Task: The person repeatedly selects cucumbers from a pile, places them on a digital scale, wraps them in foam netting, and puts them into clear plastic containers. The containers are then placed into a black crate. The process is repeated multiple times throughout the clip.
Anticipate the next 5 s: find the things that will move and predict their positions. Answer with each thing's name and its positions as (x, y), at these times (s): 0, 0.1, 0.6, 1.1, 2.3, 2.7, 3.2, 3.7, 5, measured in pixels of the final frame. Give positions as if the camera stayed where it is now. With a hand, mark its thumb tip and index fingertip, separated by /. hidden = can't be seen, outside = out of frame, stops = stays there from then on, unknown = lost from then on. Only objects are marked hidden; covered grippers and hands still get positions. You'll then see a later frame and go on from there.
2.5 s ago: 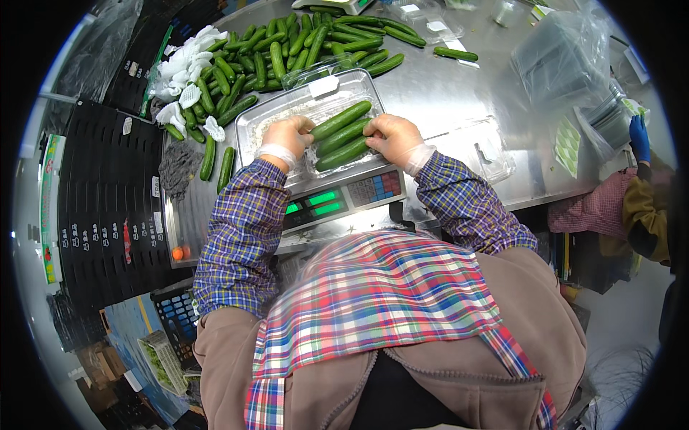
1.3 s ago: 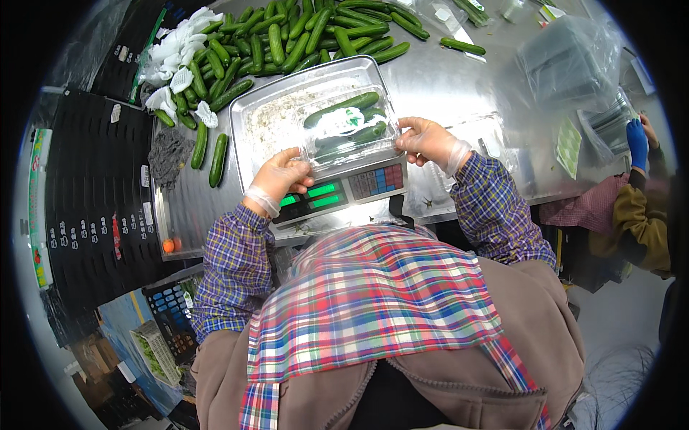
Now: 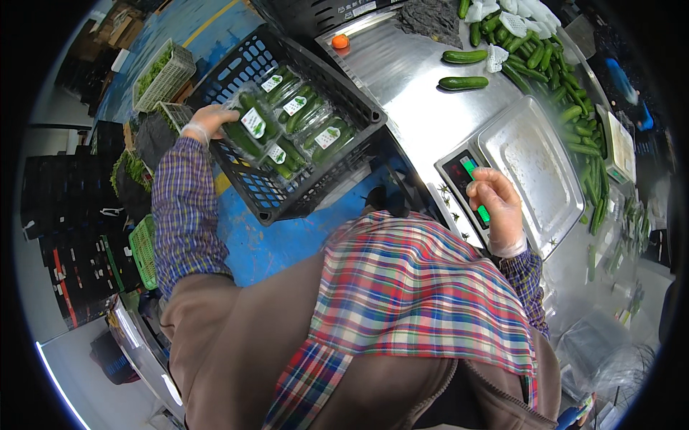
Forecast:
bunch of three green cucumbers: hidden hidden hidden hidden hidden hidden hidden (578, 144) (529, 140)
left hand: (239, 111)/(232, 112) (238, 114)/(227, 116) (226, 117)/(221, 110) (252, 142)/(241, 129) (512, 72)/(511, 70) (503, 73)/(501, 57) (525, 74)/(514, 67) (569, 151)/(571, 136) (519, 119)/(514, 117)
right hand: (482, 186)/(477, 174) (484, 188)/(479, 177) (498, 199)/(492, 192) (480, 176)/(473, 167) (535, 290)/(536, 283) (523, 298)/(524, 292) (518, 300)/(520, 295) (520, 296)/(521, 290) (540, 154)/(546, 150)

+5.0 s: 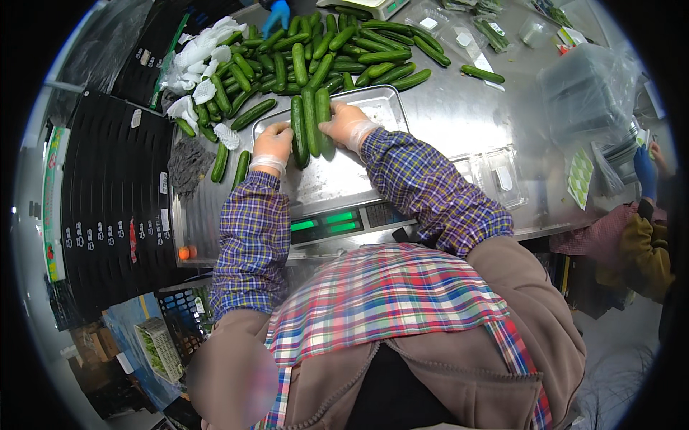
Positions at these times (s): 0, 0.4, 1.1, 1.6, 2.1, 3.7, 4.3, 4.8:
bunch of three green cucumbers: (311, 125) (313, 123) (313, 123) (313, 123) (310, 109) (300, 144) stops
clear plastic clamshell container: (487, 181) (487, 181) (480, 177) (504, 186) (516, 160) (432, 117) (362, 136) (361, 136)
white foam net: (226, 135) (226, 135) (226, 135) (226, 135) (226, 135) (226, 135) (235, 130) (241, 114)
left hand: (288, 129)/(289, 129) (251, 145)/(252, 139) (224, 164)/(230, 159) (265, 140)/(257, 133) (329, 125)/(296, 94) (438, 222)/(444, 207) (228, 128)/(228, 132) (228, 111)/(232, 115)
right hand: (322, 126)/(326, 109) (380, 131)/(383, 113) (463, 204)/(467, 203) (473, 186)/(485, 189) (500, 163)/(506, 170) (448, 175)/(446, 171) (370, 199)/(365, 178) (399, 182)/(394, 168)

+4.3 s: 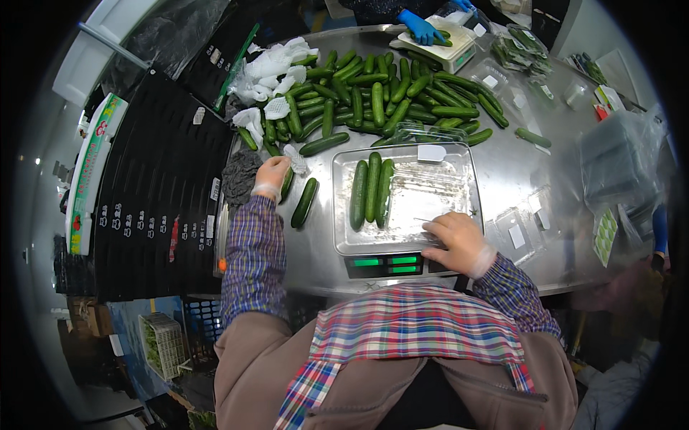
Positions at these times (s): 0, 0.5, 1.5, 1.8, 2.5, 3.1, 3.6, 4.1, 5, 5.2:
white foam net: (294, 160) (305, 147) (431, 235) (441, 241) (432, 277) (436, 313) (461, 343) (460, 209) (438, 221) (439, 226)
left hand: (291, 158)/(287, 161) (294, 141)/(297, 145) (417, 244)/(408, 206) (429, 252)/(423, 221) (418, 238)/(419, 235) (411, 299)/(410, 302) (421, 320)/(415, 327) (371, 183)/(384, 188) (397, 185)/(393, 168) (402, 177)/(402, 168)
right hand: (431, 248)/(429, 230) (461, 237)/(458, 224) (445, 236)/(436, 201) (443, 239)/(441, 201) (452, 245)/(441, 196) (425, 286)/(418, 285) (458, 320)/(447, 328) (485, 184)/(472, 177) (450, 220)/(448, 216) (449, 223)/(451, 217)

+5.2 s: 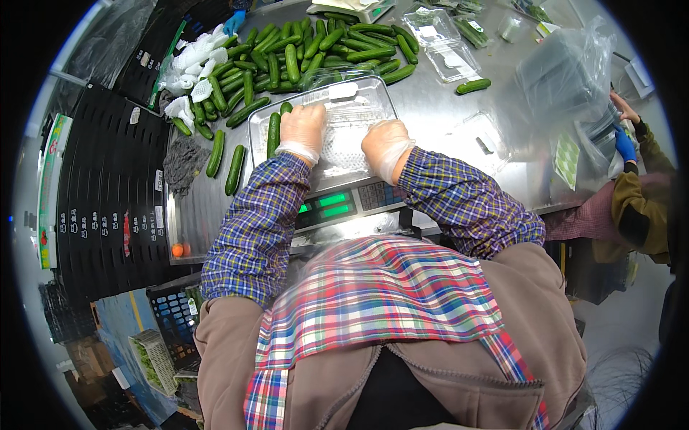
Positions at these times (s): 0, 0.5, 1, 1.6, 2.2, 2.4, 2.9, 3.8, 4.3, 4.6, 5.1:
bunch of three green cucumbers: (280, 129) (280, 129) (280, 129) (295, 122) (357, 127) (349, 138) (348, 132) (352, 128) (351, 129) (345, 130) (354, 128)
white foam net: (342, 145) (332, 143) (336, 144) (329, 118) stops
left hand: (320, 121)/(318, 112) (304, 123)/(296, 112) (291, 122)/(286, 114) (307, 143)/(281, 110) (356, 148)/(340, 102) (314, 152)/(308, 137) (319, 149)/(315, 132) (333, 151)/(326, 143) (333, 146)/(324, 142) (326, 140)/(314, 141) (330, 147)/(318, 143)
right hand: (377, 156)/(379, 151) (361, 156)/(375, 146) (379, 153)/(378, 151) (390, 133)/(400, 104) (379, 134)/(380, 110) (378, 135)/(375, 122) (377, 137)/(374, 120) (378, 129)/(376, 123) (376, 138)/(369, 122) (370, 134)/(365, 119) (379, 129)/(368, 109)

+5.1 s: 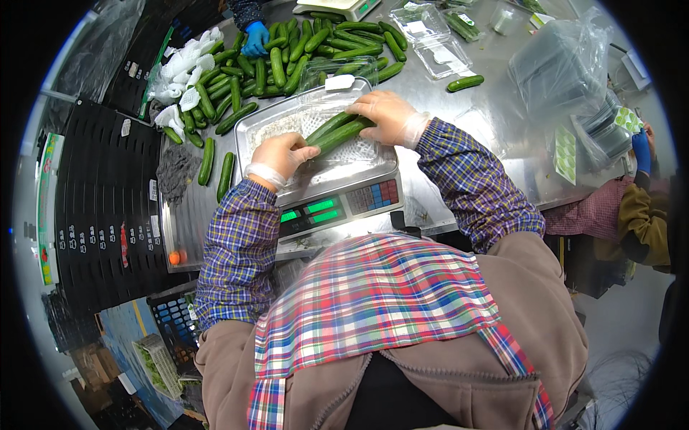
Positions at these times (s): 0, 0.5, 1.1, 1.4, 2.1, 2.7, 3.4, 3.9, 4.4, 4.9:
bunch of three green cucumbers: (337, 132) (336, 132) (335, 134) (340, 130) (311, 123) (206, 302) (246, 328) (249, 325) hidden hidden
clear plastic clamshell container: (342, 123) (342, 123) (336, 132) (338, 137) (299, 141) (199, 316) (244, 331) (246, 330) hidden hidden
white foam net: (351, 153) (351, 153) (325, 133) (312, 123) hidden hidden hidden hidden hidden hidden
left hand: (314, 152)/(303, 149) (309, 150)/(303, 149) (281, 90)/(293, 89) (293, 156)/(290, 144) (259, 157)/(261, 147) (186, 320)/(195, 314) (232, 337)/(231, 341) (256, 325)/(248, 333) (188, 229)/(186, 223) (215, 105)/(206, 92)
right hand: (363, 132)/(351, 112) (368, 126)/(363, 113) (413, 118)/(410, 110) (377, 152)/(381, 145) (366, 156)/(371, 148) (271, 244)/(261, 240) unknown

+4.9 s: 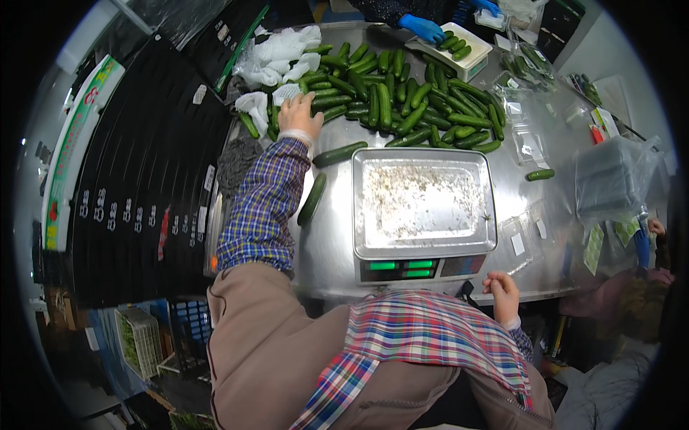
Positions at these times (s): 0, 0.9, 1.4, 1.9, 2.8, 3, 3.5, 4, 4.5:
pair of green cucumbers: hidden (298, 97) (299, 116) (302, 115) (421, 210) stops
green cucumber: hidden hidden hidden (333, 108) (333, 108) (337, 99) (341, 96) (416, 173) (416, 173)
left hand: (318, 116)/(312, 97) (319, 104)/(284, 104) (301, 127)/(299, 115) (316, 119)/(298, 118) (434, 204)/(438, 174) (348, 104)/(338, 97) (336, 104)/(333, 111) (394, 147)/(390, 134) (302, 163)/(298, 150)
right hand: (493, 280)/(489, 276) (474, 282)/(470, 277) (473, 283)/(468, 278) (473, 285)/(468, 279) (467, 288)/(462, 281) (465, 289)/(461, 282) (501, 269)/(504, 261) (512, 252)/(523, 238) (540, 234)/(542, 234)

